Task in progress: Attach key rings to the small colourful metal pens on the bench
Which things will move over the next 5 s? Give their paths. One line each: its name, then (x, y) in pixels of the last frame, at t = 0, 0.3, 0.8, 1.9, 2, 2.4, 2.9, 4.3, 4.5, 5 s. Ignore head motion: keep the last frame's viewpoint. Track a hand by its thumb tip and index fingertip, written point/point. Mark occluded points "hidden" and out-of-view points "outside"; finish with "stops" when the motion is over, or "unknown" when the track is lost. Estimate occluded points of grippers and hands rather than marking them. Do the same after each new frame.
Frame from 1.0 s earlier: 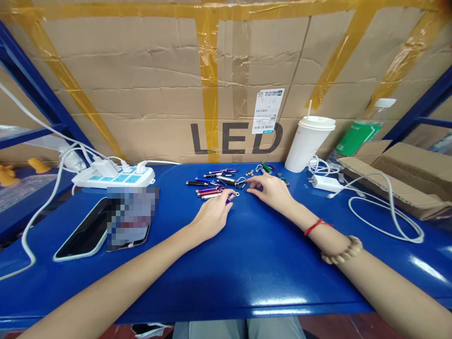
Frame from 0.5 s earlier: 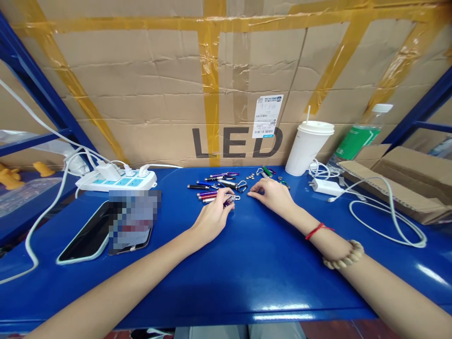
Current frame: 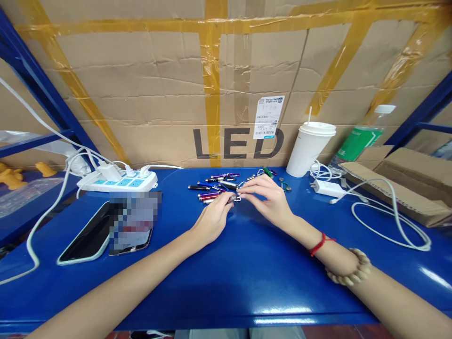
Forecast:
left hand: (232, 203)/(237, 203) (233, 206)/(239, 204) (230, 202)/(232, 201) (231, 204)/(233, 202) (232, 204)/(234, 201) (235, 208)/(237, 209) (236, 209)/(241, 205) (232, 205)/(236, 198) (230, 203)/(233, 191) (229, 203)/(231, 197)
right hand: (242, 195)/(239, 192) (238, 203)/(239, 202) (249, 187)/(246, 180) (255, 192)/(251, 183) (255, 193)/(250, 185) (245, 188)/(243, 179) (240, 194)/(237, 185) (266, 188)/(260, 184) (274, 192)/(272, 191) (243, 196)/(243, 187)

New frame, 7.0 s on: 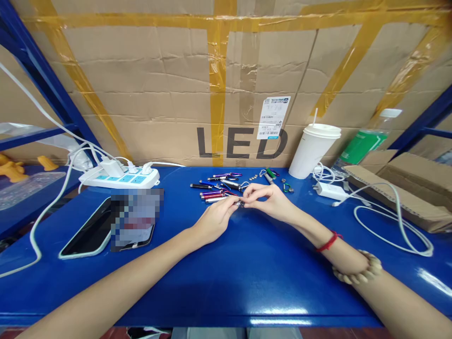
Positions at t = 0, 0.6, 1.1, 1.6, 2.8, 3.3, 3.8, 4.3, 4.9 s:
purple metal pen: (237, 203) (237, 208) (235, 204) (234, 202) (231, 201) (227, 200) (226, 200) (229, 200) (231, 202)
carabiner key ring with cap: hidden (286, 181) (286, 181) (286, 181) (281, 182) (271, 185) (239, 207) (239, 208) (243, 208)
left hand: (237, 205)/(242, 205) (237, 209)/(241, 210) (236, 205)/(241, 204) (237, 203)/(241, 202) (237, 203)/(239, 197) (233, 200)/(232, 194) (234, 199)/(231, 190) (234, 200)/(234, 189) (235, 204)/(235, 199)
right hand: (244, 206)/(243, 207) (242, 212)/(250, 212) (240, 207)/(246, 208) (242, 202)/(243, 199) (276, 182)/(276, 181) (271, 184)/(273, 185) (242, 210)/(241, 210) (238, 209)/(234, 204) (239, 209)/(241, 211)

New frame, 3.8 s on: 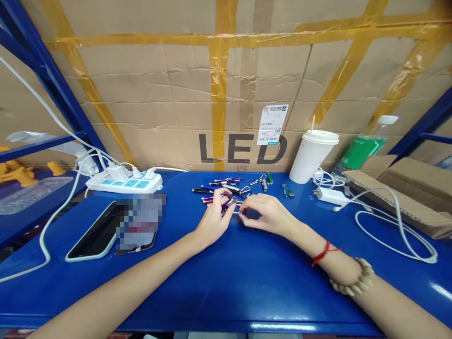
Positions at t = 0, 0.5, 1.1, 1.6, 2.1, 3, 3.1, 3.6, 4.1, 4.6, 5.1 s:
carabiner key ring with cap: (239, 212) (239, 212) (243, 213) (246, 212) (249, 197) (246, 206) (245, 208) (236, 208) stops
left hand: (235, 203)/(232, 195) (235, 205)/(235, 194) (236, 209)/(236, 204) (239, 210)/(238, 206) (238, 207)/(241, 206) (233, 206)/(234, 204) (232, 209)/(233, 206) (229, 208)/(230, 207) (223, 207)/(231, 202) (231, 209)/(238, 206) (232, 210)/(239, 203)
right hand: (242, 214)/(242, 214) (239, 214)/(235, 208) (240, 214)/(242, 216) (240, 214)/(247, 219) (249, 199)/(245, 195) (242, 209)/(242, 210) (242, 212)/(238, 209) (250, 201)/(246, 193) (255, 197)/(261, 192) (259, 196)/(261, 190) (260, 188)/(257, 183)

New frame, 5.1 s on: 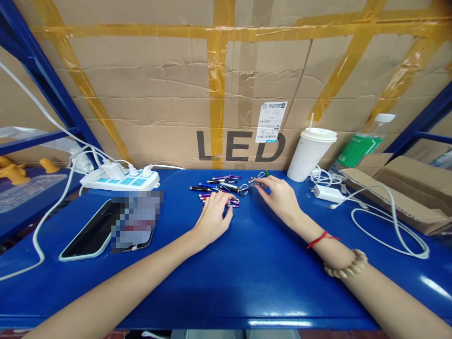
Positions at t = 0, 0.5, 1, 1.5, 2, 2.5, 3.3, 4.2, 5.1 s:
silver metal pen: hidden (229, 201) (232, 203) (235, 204) (239, 203) (234, 205) stops
left hand: (230, 208)/(237, 201) (236, 205)/(233, 209) (238, 206)/(236, 208) (245, 213)/(234, 214) (236, 206)/(241, 205) (240, 208)/(234, 214) (238, 207)/(233, 216) (238, 209)/(234, 216) (237, 206)/(234, 210)
right hand: (258, 185)/(255, 181) (240, 200)/(237, 184) (250, 195)/(247, 182) (256, 190)/(250, 182) (254, 193)/(254, 192) (252, 186)/(253, 186) (239, 204)/(240, 204) (238, 206)/(237, 208) (259, 191)/(255, 180)

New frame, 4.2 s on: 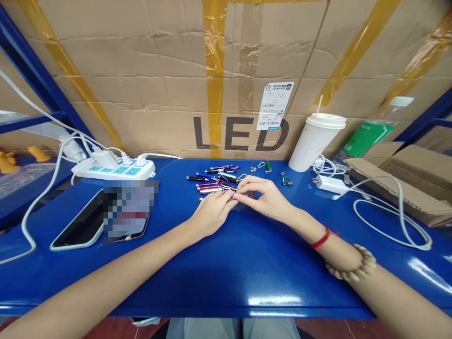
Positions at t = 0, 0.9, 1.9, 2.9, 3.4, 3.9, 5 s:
right hand: (236, 196)/(235, 198) (259, 181)/(255, 170) (258, 179)/(258, 178) (239, 193)/(237, 190) (238, 196)/(235, 193) (255, 179)/(248, 167) (265, 179)/(260, 176)

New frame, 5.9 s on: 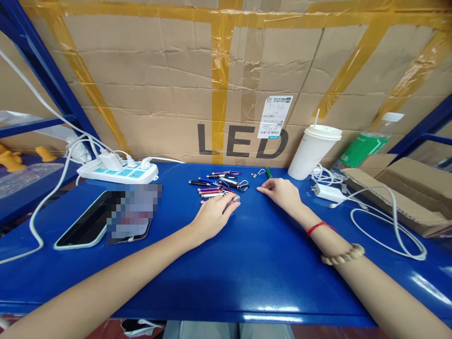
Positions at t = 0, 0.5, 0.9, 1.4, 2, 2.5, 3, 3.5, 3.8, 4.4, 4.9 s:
silver metal pen: (234, 199) (233, 196) (233, 198) (233, 197) (232, 196) (236, 203) (235, 205) (233, 214) stops
left hand: (238, 201)/(234, 206) (234, 200)/(232, 207) (235, 199)/(232, 208) (236, 201)/(235, 200) (234, 199)/(238, 195) (238, 205)/(242, 206) (238, 206)/(241, 206) (241, 213)/(242, 213) (243, 216)/(245, 216) stops
right hand: (259, 188)/(263, 190) (240, 194)/(238, 193) (240, 194)/(239, 198) (277, 182)/(275, 179) (256, 190)/(255, 188) (255, 191)/(254, 190) (256, 191)/(257, 192) (255, 194)/(254, 193) (258, 194)/(255, 193) (262, 189)/(258, 187) (260, 188)/(256, 187)

